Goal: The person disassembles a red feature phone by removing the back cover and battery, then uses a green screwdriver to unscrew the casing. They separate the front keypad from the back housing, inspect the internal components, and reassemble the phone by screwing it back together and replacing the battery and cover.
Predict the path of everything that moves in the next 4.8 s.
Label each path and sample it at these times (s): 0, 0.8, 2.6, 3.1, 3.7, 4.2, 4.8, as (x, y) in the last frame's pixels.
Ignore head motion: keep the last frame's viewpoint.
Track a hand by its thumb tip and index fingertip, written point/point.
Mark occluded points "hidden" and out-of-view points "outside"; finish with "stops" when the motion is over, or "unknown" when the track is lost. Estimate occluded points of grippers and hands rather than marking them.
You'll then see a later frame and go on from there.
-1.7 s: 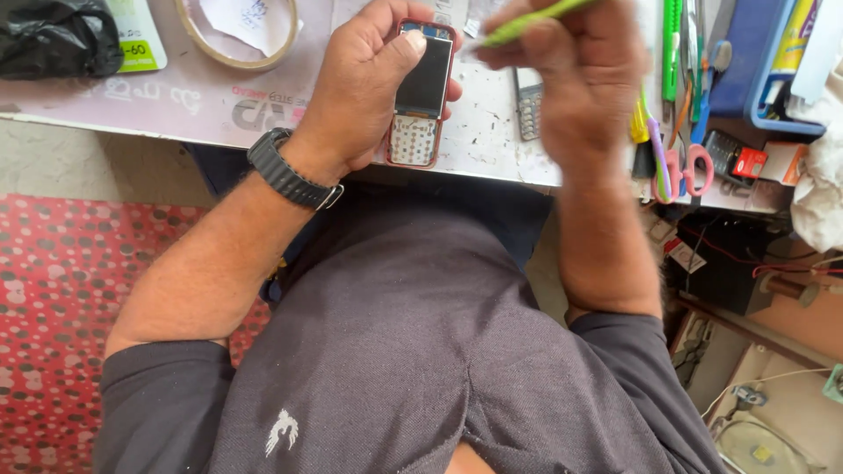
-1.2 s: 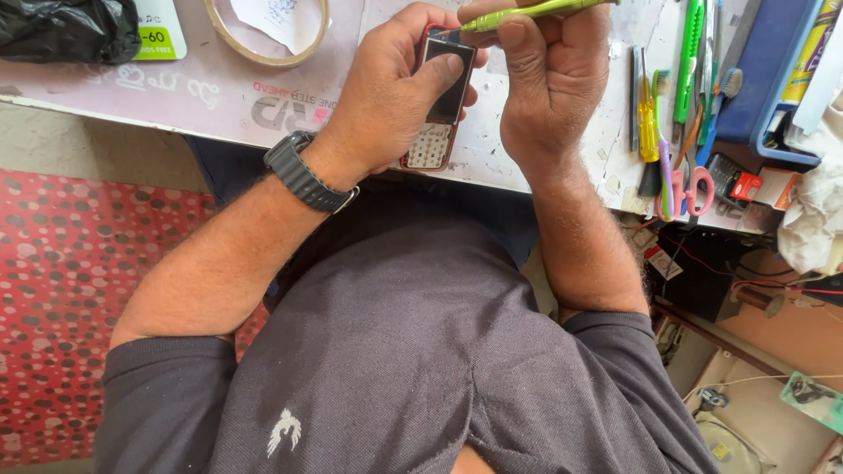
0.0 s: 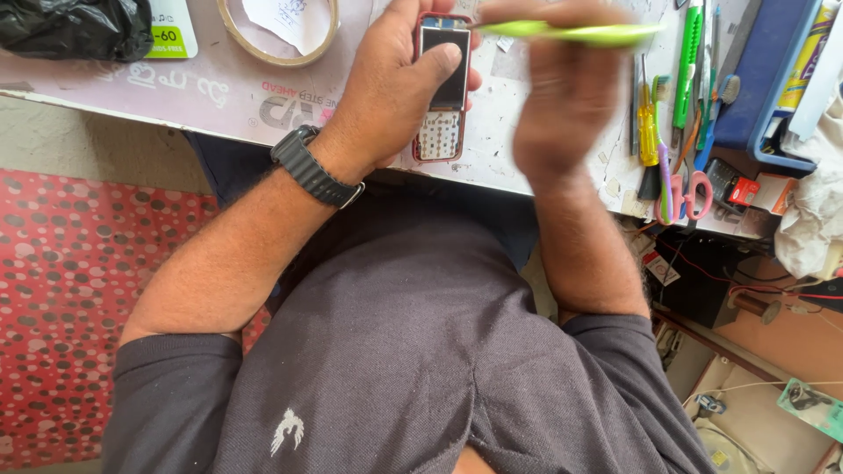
red feature phone body: (441, 88) (513, 79) (456, 113) stops
green screwdriver: (566, 32) (537, 77) (584, 147) (598, 169) (621, 193) (588, 149) (592, 148)
black phone front cover with keypad: (562, 125) (562, 125) (543, 129) (550, 134) (546, 141) (477, 108) (399, 42)
left hand: (453, 46)/(462, 14) outside (384, 62)/(395, 65) (373, 49)/(351, 63) (463, 103)/(443, 115) (435, 88)/(448, 85) (342, 3)/(393, 6)
right hand: (536, 28)/(535, 9) (505, 108)/(534, 78) (525, 138)/(572, 125) (524, 158)/(603, 132) (515, 163)/(619, 137) (551, 156)/(561, 152) (583, 143)/(587, 143)

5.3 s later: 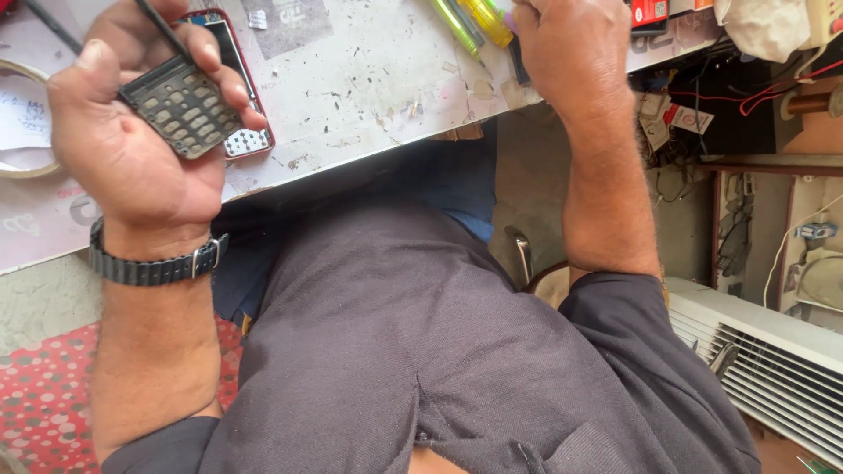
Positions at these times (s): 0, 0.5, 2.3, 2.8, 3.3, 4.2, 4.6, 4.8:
black phone front cover with keypad: (155, 72) (202, 85) (250, 61) (254, 62) (258, 64) (272, 71) (257, 79) (282, 80)
green and purple toothbrush: (511, 21) outside (347, 109) (351, 118) (328, 163) (381, 104) (376, 131) (367, 115)
left hand: (93, 67)/(171, 52) (118, 40)/(210, 49) outside unknown
right hand: (518, 15)/(529, 14) (572, 1)/(568, 7) (371, 132)/(359, 105) (362, 146)/(353, 127) (346, 168)/(334, 135) (374, 122)/(362, 94) (376, 140)/(368, 110) (378, 139)/(372, 107)

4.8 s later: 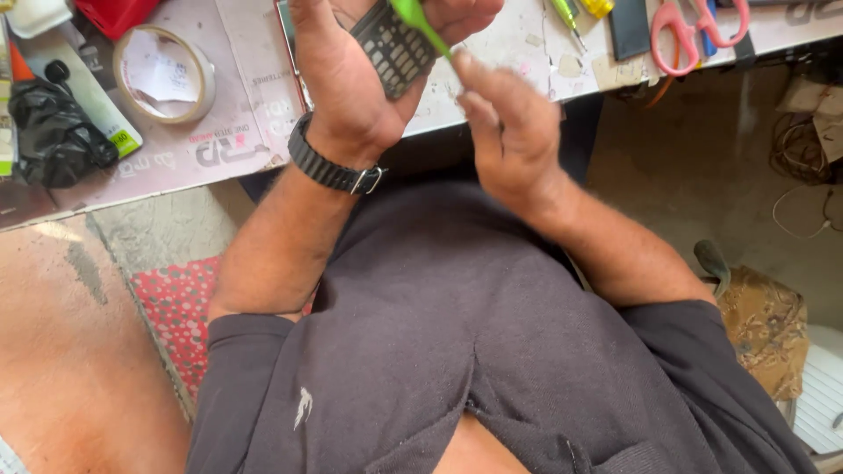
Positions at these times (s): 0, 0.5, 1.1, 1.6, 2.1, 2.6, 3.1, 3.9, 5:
black phone front cover with keypad: (387, 37) (378, 30) (372, 40) (397, 61) (407, 63) (405, 76) (404, 78) (403, 87) (379, 88)
green and purple toothbrush: (450, 58) (434, 95) (513, 31) (498, 21) (450, 58) (490, 33) (470, 72) (470, 77) (481, 93)
left hand: outside outside (390, 28)/outside (415, 67)/outside (421, 65)/(455, 2) outside/(467, 40) outside/(473, 50) (413, 28)/(473, 55) (334, 3)/(441, 41)
right hand: (473, 104)/(470, 69) (448, 125)/(443, 120) (521, 76)/(529, 37) (504, 64)/(504, 21) (474, 94)/(463, 51) (525, 69)/(492, 37) (516, 98)/(484, 75) (506, 97)/(470, 86) (524, 105)/(496, 100)

